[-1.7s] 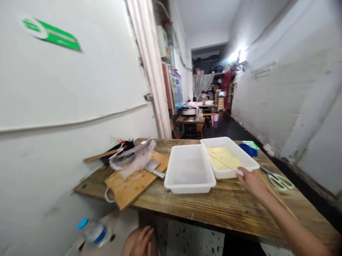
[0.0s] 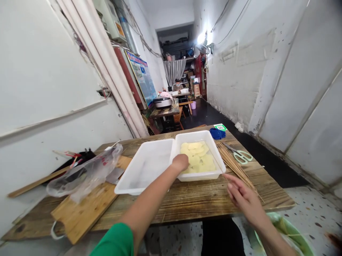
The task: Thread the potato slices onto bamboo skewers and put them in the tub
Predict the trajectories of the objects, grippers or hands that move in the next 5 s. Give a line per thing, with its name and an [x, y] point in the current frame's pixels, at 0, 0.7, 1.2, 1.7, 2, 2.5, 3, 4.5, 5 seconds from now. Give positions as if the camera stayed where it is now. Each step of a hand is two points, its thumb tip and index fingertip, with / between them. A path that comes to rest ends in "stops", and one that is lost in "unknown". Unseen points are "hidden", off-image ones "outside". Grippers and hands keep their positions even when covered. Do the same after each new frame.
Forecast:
bamboo skewer: [224, 176] [222, 186] [210, 191] [208, 189] [206, 188] [206, 187] stops
left hand: [190, 165]/[189, 163] [193, 158]/[192, 154] [189, 151]/[191, 149] [189, 151]/[189, 148] [189, 151]/[189, 148] [191, 152]/[189, 148] [194, 155]/[191, 150] [190, 152]/[188, 151] [191, 152]/[187, 152]
right hand: [228, 183]/[223, 173] [230, 201]/[224, 190] [211, 198]/[211, 204] [209, 196]/[207, 190] [207, 195]/[205, 189] stops

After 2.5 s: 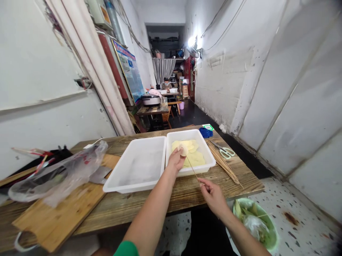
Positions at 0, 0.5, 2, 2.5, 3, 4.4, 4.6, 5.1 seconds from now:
right hand: [200, 184]/[196, 180] [201, 184]/[197, 180] [200, 183]/[195, 180] [200, 183]/[195, 179] [200, 182]/[196, 178] [197, 178]/[192, 174] [197, 177]/[193, 173] [198, 180]/[195, 178]

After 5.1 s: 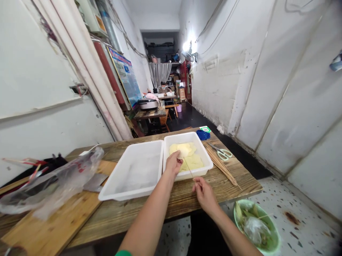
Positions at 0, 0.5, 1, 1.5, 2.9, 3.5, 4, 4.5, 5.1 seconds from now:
bamboo skewer: [195, 182] [195, 185] [198, 188] [198, 188] [195, 191] [194, 186] [193, 185] [193, 180] [193, 180]
round potato slice: [180, 155] [180, 155] [182, 155] [186, 154] [186, 154] [185, 154] [185, 155] [188, 156] [185, 156]
left hand: [180, 151]/[178, 152] [183, 150]/[180, 152] [184, 150]/[181, 152] [184, 150]/[181, 153] [184, 154]/[181, 154] [182, 152]/[181, 150] stops
right hand: [196, 184]/[192, 181] [192, 179]/[191, 176] [187, 164]/[186, 159] [189, 164]/[185, 161] [189, 165]/[186, 165] [188, 171]/[187, 167] [192, 179]/[190, 181] [192, 172]/[191, 179] [194, 181]/[189, 182]

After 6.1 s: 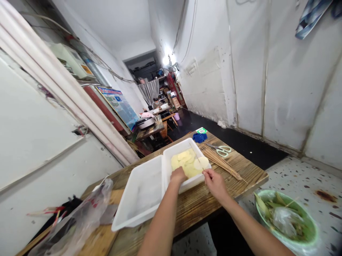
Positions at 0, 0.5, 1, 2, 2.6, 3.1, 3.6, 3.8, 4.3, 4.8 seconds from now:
bamboo skewer: [206, 174] [207, 176] [200, 186] stops
round potato slice: [201, 164] [201, 167] [195, 179] [193, 182] [193, 182] [193, 182] [194, 182] [193, 181] [193, 180] [193, 178]
thin potato slice: hidden [182, 169] [179, 164] [176, 164] [175, 164] [175, 164] [175, 164] [175, 163] [176, 163] [178, 164]
left hand: [186, 177]/[183, 170] [184, 164]/[183, 164] [179, 160]/[177, 162] [177, 159]/[175, 162] [177, 159]/[175, 162] [176, 159]/[175, 162] [176, 159]/[176, 162] [177, 159]/[176, 161] [178, 159]/[177, 162] [180, 159]/[178, 163]
right hand: [204, 172]/[202, 176] [205, 176]/[203, 181] [200, 188]/[197, 190] [197, 190]/[195, 192] [196, 190]/[195, 191] [196, 189]/[195, 191] [197, 189]/[195, 192] [196, 189]/[195, 192] [196, 188]/[195, 191] [196, 185]/[195, 187]

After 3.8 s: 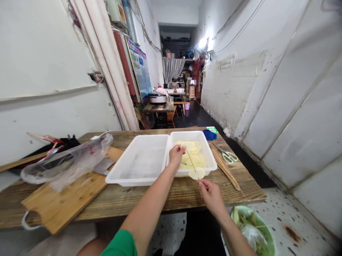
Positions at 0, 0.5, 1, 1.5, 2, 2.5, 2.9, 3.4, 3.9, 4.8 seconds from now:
bamboo skewer: [199, 181] [199, 181] [200, 180] [197, 179] [196, 179] [198, 176] [198, 173] [199, 174] [199, 176] [199, 178]
round potato slice: [197, 173] [197, 172] [197, 170] [194, 170] [193, 170] [193, 168] [192, 165] [192, 164] [192, 168] [193, 170]
right hand: [199, 181]/[194, 183] [199, 181]/[194, 182] [199, 178]/[195, 178] [197, 180]/[193, 178] [196, 181]/[192, 178] [195, 161]/[194, 159] [187, 152]/[186, 157] [186, 155]/[184, 157] stops

